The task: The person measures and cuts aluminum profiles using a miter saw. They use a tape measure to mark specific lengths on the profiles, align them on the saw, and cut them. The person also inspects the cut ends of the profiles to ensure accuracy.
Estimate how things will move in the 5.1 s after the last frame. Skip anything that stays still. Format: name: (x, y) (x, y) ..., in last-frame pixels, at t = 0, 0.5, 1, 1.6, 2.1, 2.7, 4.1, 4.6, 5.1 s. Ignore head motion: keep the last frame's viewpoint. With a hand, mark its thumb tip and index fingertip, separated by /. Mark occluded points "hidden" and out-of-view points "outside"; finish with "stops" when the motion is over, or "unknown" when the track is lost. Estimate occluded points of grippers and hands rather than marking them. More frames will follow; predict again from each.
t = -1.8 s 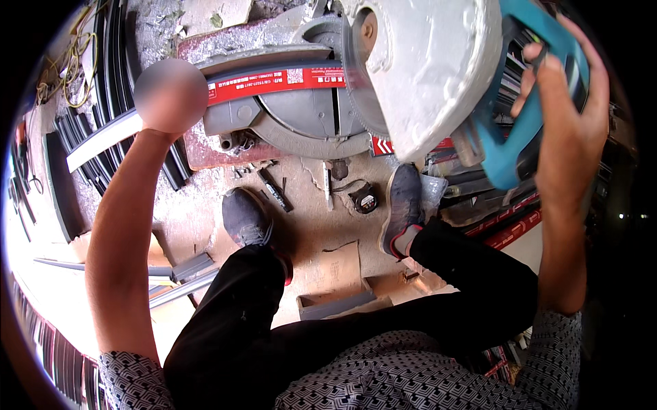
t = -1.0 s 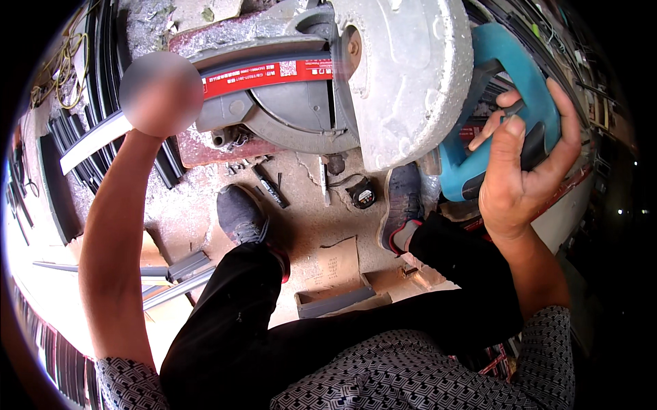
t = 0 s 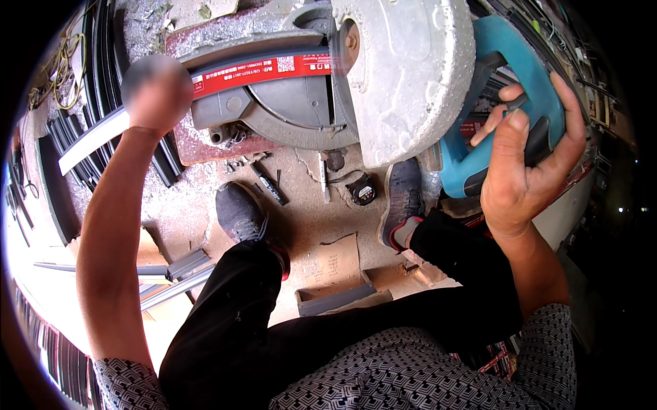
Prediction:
miter saw head with teal handle: (441, 84) (442, 82) (443, 82) (451, 77) (443, 80) (437, 79) (422, 64) (418, 72) (408, 76)
aluminum profile with red film: (209, 80) (209, 80) (210, 79) (210, 79) (210, 79) (208, 80) (196, 87) stops
left hand: (181, 84)/(176, 76) (179, 81)/(176, 79) (175, 88)/(176, 78) (182, 89)/(178, 69) (185, 87)/(180, 70) (182, 88)/(179, 71) (168, 94)/(170, 84) stops
right hand: (513, 110)/(550, 77) (516, 110)/(551, 75) (515, 109)/(550, 74) (526, 95)/(551, 56) (511, 109)/(548, 74) (507, 110)/(547, 75) (480, 119)/(529, 87) (476, 128)/(522, 101) (456, 136)/(507, 113)

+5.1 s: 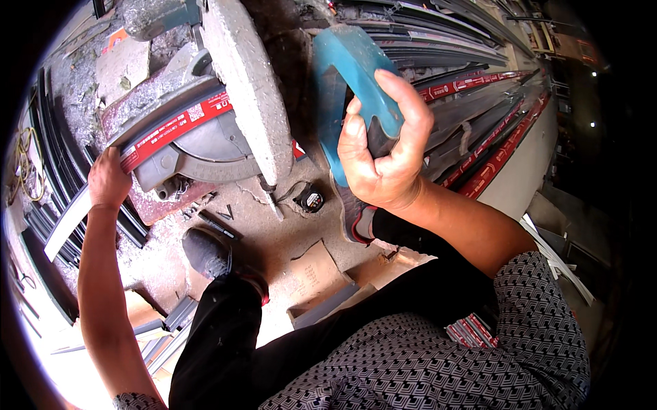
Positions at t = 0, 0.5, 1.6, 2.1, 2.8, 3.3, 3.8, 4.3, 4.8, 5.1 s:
miter saw head with teal handle: (282, 87) (277, 97) hidden hidden outside stops
aluminum profile with red film: (135, 152) (140, 147) (136, 159) (147, 187) (166, 273) (181, 296) (178, 295) (173, 304) (182, 284) (180, 252)
small aluminum profile offcut: hidden hidden (265, 90) (265, 90) (265, 90) (261, 96) (271, 107) hidden hidden hidden
left hand: (117, 166)/(116, 155) (122, 160)/(115, 139) (121, 175)/(118, 163) (139, 192)/(139, 183) (161, 284)/(158, 279) (179, 306)/(174, 299) (181, 300)/(174, 293) (179, 306)/(171, 302) (192, 313)/(180, 311) (208, 315)/(197, 314)
right hand: (346, 121)/(379, 77) (344, 138)/(371, 102) unknown

